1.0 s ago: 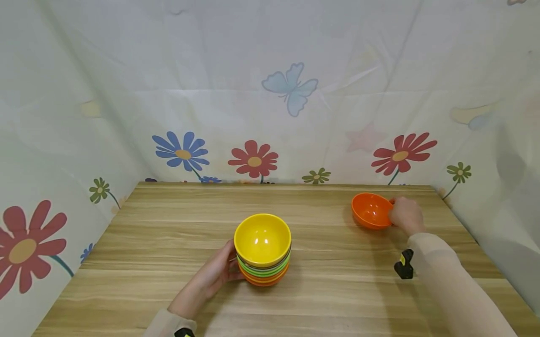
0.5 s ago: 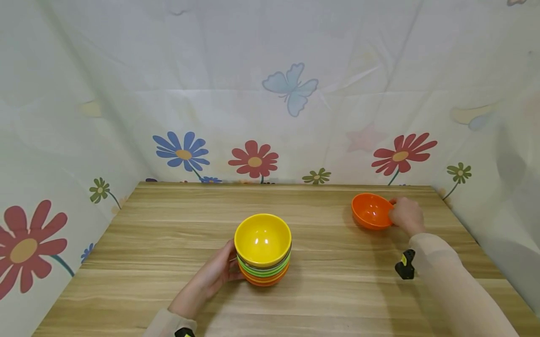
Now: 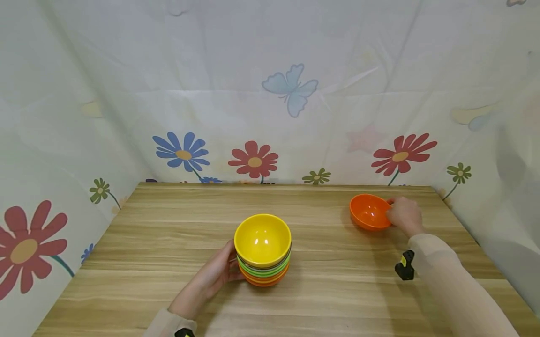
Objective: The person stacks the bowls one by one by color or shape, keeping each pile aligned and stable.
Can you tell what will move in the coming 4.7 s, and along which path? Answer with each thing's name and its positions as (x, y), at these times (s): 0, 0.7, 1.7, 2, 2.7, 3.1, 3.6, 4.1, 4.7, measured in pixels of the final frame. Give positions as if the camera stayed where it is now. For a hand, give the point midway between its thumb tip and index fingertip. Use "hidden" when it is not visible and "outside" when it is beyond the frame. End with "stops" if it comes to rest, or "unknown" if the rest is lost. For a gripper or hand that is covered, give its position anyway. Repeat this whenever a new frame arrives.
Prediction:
orange plastic bowl: (370, 213) (364, 213) (347, 215) (342, 213) (334, 213) (328, 208) (319, 202) (309, 198) (296, 199)
right hand: (390, 207) (382, 205) (362, 201) (357, 200) (349, 198) (342, 193) (332, 187) (322, 180) (309, 180)

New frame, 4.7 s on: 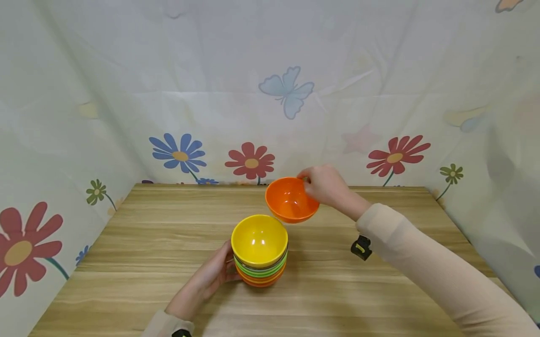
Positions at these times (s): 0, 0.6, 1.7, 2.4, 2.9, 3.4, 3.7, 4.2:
orange plastic bowl: (292, 199) (282, 202) (263, 229) (259, 234) stops
right hand: (305, 181) (295, 182) (273, 200) (270, 206) stops

